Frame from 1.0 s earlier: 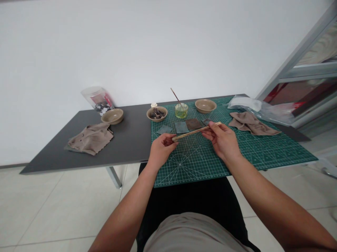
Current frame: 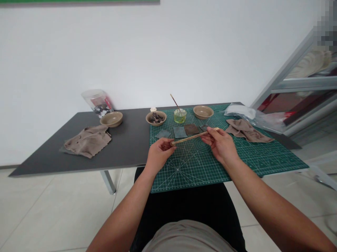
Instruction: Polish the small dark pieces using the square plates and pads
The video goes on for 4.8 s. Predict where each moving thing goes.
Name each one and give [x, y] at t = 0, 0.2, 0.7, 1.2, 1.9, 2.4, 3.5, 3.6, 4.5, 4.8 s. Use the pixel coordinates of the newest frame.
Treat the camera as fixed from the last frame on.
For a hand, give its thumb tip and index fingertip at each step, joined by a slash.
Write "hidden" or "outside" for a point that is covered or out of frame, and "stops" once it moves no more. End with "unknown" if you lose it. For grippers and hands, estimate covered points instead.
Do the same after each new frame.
wooden-handled brush: [195, 136] [201, 129] [198, 97] [197, 94] [194, 94] [185, 102] stops
right hand: [207, 127]/[210, 132] [214, 120]/[217, 125] [208, 85]/[209, 91] [206, 83]/[207, 88] [197, 84]/[199, 89] [183, 95]/[185, 99] [172, 146]/[177, 136] [172, 146]/[177, 137] [210, 120]/[212, 116] [220, 121]/[223, 120]

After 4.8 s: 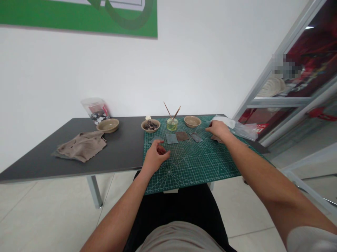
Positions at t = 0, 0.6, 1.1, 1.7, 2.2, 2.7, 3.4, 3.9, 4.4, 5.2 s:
left hand: [170, 151]/[164, 143] [170, 152]/[166, 145] [169, 151]/[166, 146] [169, 150]/[166, 146] [169, 151]/[167, 148] [169, 151]/[167, 149] [166, 149]/[166, 148] [166, 149]/[167, 149] [166, 149]/[166, 149] [169, 152]/[169, 151]
right hand: [207, 129]/[209, 129] [203, 129]/[204, 128] [189, 122]/[190, 122] [191, 125]/[190, 124] [193, 128]/[192, 127] [193, 128]/[193, 127] [157, 120]/[155, 119] [154, 126]/[152, 124] [153, 128]/[150, 125] [151, 132]/[151, 127]

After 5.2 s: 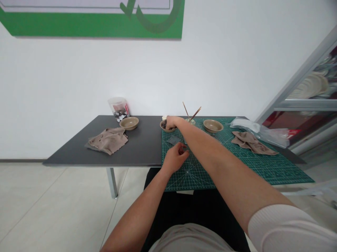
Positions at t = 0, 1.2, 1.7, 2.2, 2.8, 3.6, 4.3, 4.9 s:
small dark piece: hidden [146, 120] [146, 120] [146, 120] [146, 120] [148, 123] [149, 125] [166, 129]
left hand: [187, 152]/[187, 150] [187, 151]/[187, 149] [187, 151]/[187, 149] [179, 148]/[182, 148] [150, 133]/[153, 127] [150, 123]/[149, 121] [151, 126]/[151, 124] [169, 129]/[167, 128]
right hand: [168, 131]/[167, 126] [168, 123]/[167, 119] [170, 126]/[168, 122] [169, 124]/[168, 123] [168, 124]/[166, 122] [165, 125]/[166, 124] [167, 122]/[165, 121] [178, 124]/[174, 120]

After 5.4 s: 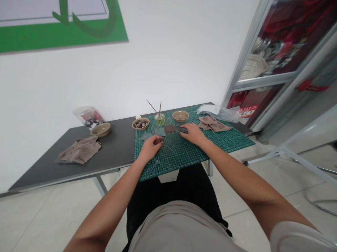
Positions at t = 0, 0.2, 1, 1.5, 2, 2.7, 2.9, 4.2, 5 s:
small dark piece: [160, 141] [164, 142] [163, 142] [161, 138] [160, 132] [156, 131] [156, 130] [157, 132] [157, 134]
dark gray square sanding pad: [183, 130] [183, 130] [183, 130] [183, 128] [170, 121] [160, 129] stops
left hand: [162, 142]/[163, 140] [166, 145]/[167, 142] [166, 145]/[166, 143] [165, 141]/[163, 139] [162, 132]/[161, 131] [159, 132]/[157, 130] [158, 131]/[157, 130] [159, 134]/[160, 134] [159, 134]/[158, 137]
right hand: [181, 133]/[180, 127] [181, 138]/[180, 130] [180, 131]/[181, 126] [184, 131]/[183, 131] [172, 122]/[173, 119] [162, 131]/[161, 129] [161, 129]/[157, 127] [158, 131]/[162, 130] [158, 132]/[162, 130]

